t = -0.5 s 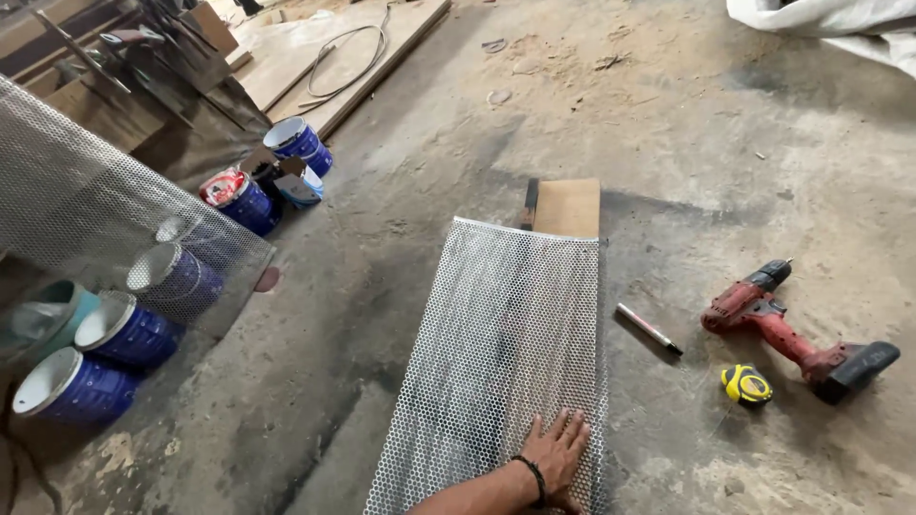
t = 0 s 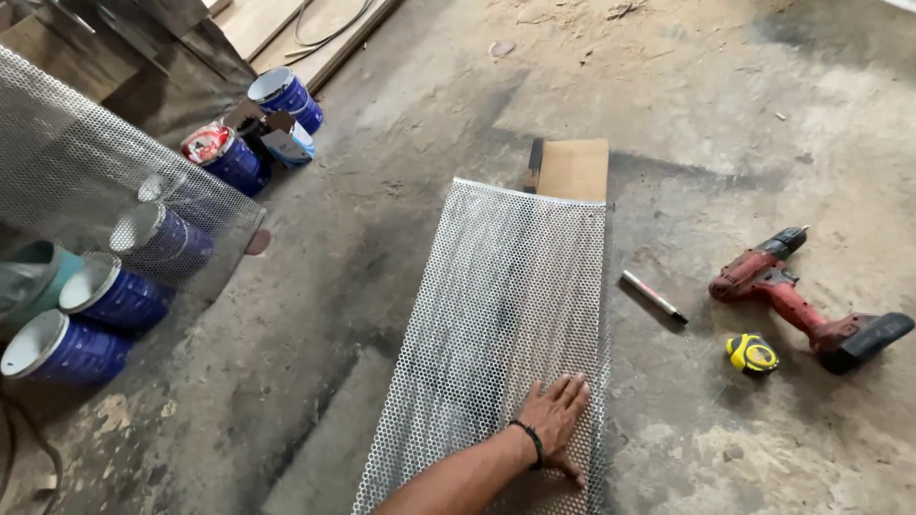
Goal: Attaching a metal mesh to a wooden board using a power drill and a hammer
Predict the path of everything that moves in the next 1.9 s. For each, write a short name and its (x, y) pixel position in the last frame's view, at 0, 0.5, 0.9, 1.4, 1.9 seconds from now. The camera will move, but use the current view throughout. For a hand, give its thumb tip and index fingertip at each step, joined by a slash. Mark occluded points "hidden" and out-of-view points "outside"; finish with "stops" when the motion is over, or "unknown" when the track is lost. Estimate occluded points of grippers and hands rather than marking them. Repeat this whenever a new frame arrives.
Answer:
claw hammer with dark handle: hidden outside (648, 471) (637, 406) (638, 406)
left hand: (579, 490)/(590, 385) (574, 458)/(583, 373) (582, 461)/(592, 368) (583, 456)/(590, 359) (582, 454)/(589, 358)

